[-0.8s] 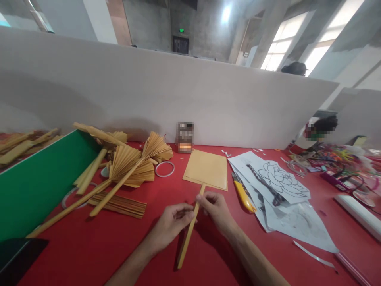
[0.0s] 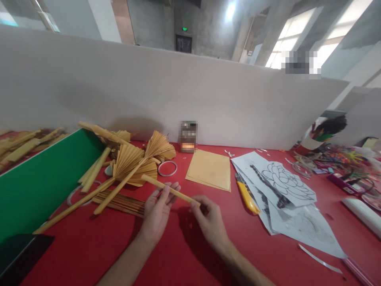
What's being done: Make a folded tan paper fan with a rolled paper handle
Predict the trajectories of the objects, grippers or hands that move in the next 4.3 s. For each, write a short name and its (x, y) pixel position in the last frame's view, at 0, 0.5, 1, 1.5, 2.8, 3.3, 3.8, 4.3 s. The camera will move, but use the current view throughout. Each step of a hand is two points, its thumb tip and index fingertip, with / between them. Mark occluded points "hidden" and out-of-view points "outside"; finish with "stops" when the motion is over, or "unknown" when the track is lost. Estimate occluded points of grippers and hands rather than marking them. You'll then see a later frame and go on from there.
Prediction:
pleated tan paper sheet: (170, 191) (202, 213) (187, 236) (187, 238) (197, 204) (198, 202) (194, 211) (195, 211)
left hand: (171, 186)/(170, 185) (198, 214)/(198, 212) (200, 208)/(201, 224) (201, 209)/(199, 228) (193, 207)/(194, 219) (192, 209)/(194, 220) (195, 209)/(197, 219) (197, 211)/(195, 223)
right hand: (192, 201)/(189, 205) (221, 183)/(221, 190) (197, 202)/(198, 206) (199, 205)/(202, 211) (224, 181)/(220, 183) (214, 185)/(210, 184) (205, 191)/(200, 190) (210, 187)/(205, 188)

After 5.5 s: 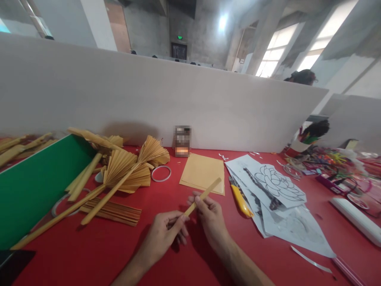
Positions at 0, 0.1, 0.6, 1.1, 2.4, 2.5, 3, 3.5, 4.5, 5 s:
pleated tan paper sheet: (195, 205) (195, 206) (194, 209) (194, 206) (190, 215) (190, 214) (191, 204) (191, 202) (193, 204) (190, 210)
left hand: (190, 215)/(188, 228) (189, 216)/(188, 229) (190, 216)/(188, 230) (189, 214)/(190, 226) (191, 216)/(195, 228) (190, 216)/(194, 225) (183, 209)/(183, 220) (180, 209)/(183, 206) (186, 213)/(190, 206) (189, 215)/(187, 216)
right hand: (198, 195)/(196, 192) (209, 189)/(207, 185) (207, 190)/(205, 186) (197, 197)/(193, 193) (204, 193)/(197, 194) (209, 191)/(201, 190) (221, 184)/(216, 183) (214, 187)/(214, 182) (196, 199)/(194, 199) (191, 205)/(191, 205)

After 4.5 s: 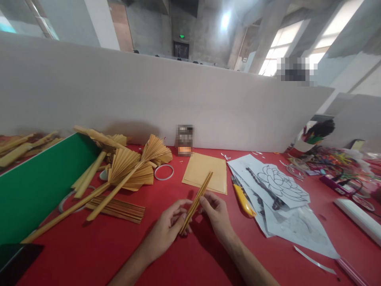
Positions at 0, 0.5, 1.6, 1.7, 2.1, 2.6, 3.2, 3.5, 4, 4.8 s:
pleated tan paper sheet: (196, 203) (193, 208) (190, 209) (190, 208) (191, 206) (191, 208) (192, 213) (188, 210) (185, 205) (189, 200)
left hand: (189, 211)/(192, 204) (192, 213)/(190, 214) (189, 213)/(187, 220) (188, 211)/(186, 217) (184, 206)/(182, 211) (189, 209)/(189, 210) (190, 212)/(188, 217) (189, 211)/(182, 217) (185, 208)/(178, 216) (168, 197)/(163, 205)
right hand: (199, 198)/(197, 198) (195, 203)/(194, 203) (191, 206)/(192, 208) (192, 205)/(192, 207) (196, 204)/(191, 201) (195, 203)/(192, 200) (190, 209)/(193, 200) (189, 210)/(198, 187) (185, 215)/(188, 197) (212, 189)/(211, 200)

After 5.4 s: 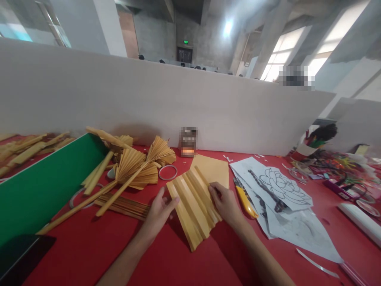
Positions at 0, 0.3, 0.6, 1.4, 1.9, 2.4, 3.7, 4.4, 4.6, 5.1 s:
pleated tan paper sheet: (194, 205) (190, 196) (189, 194) (195, 196) stops
left hand: (180, 196)/(174, 187) (179, 196)/(169, 186) (181, 197)/(175, 190) (182, 207)/(186, 209) (180, 206)/(186, 208) (184, 209)/(183, 215) (181, 208)/(179, 214) (180, 209)/(180, 215) (177, 212)/(192, 208) (192, 226)/(204, 210)
right hand: (211, 186)/(208, 190) (185, 213)/(182, 209) (193, 206)/(187, 204) (196, 207)/(194, 209) (201, 207)/(201, 214) (207, 206)/(206, 212) (208, 206)/(213, 211) (213, 204)/(220, 210) stops

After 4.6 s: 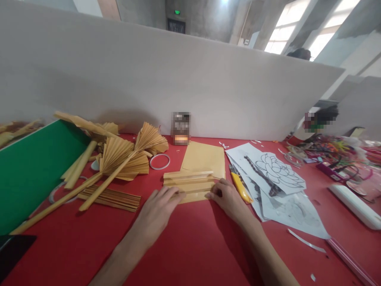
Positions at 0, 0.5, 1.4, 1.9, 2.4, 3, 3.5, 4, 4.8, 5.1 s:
pleated tan paper sheet: (189, 187) (189, 186) (191, 187) (191, 188) (190, 188) (190, 187) (193, 212) (178, 187) (180, 175) (178, 210)
left hand: (170, 202)/(186, 197) (186, 215)/(199, 199) (185, 214)/(198, 202) (178, 217)/(193, 203) (166, 211)/(181, 207) (174, 204)/(181, 206) (192, 208)/(191, 211) unknown
right hand: (208, 193)/(215, 198) (209, 194)/(214, 198) (218, 198)/(219, 199) (210, 217)/(200, 203) (210, 206)/(208, 211) (208, 200)/(207, 206) (202, 185)/(199, 187) (197, 207)/(187, 198) (212, 185)/(201, 183) (207, 225)/(202, 225)

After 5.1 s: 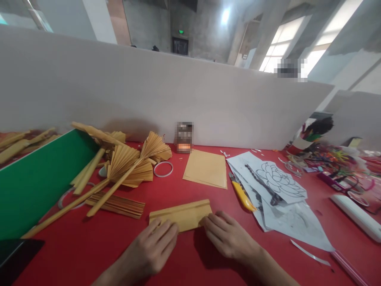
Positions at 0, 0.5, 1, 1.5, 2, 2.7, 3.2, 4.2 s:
pleated tan paper sheet: (181, 217) (186, 198) (188, 197) (186, 193) stops
left hand: (169, 240)/(180, 232) (174, 190)/(176, 191) (172, 209)/(179, 208) (180, 212)/(184, 213) (178, 204)/(176, 211) (172, 204)/(171, 209) (167, 205)/(166, 212) (191, 223)/(204, 205)
right hand: (209, 233)/(205, 233) (181, 225)/(173, 219) (200, 194)/(191, 191) (194, 214)/(189, 214) (198, 204)/(199, 211) (202, 203)/(207, 210) (204, 203)/(209, 210) (206, 201)/(212, 208)

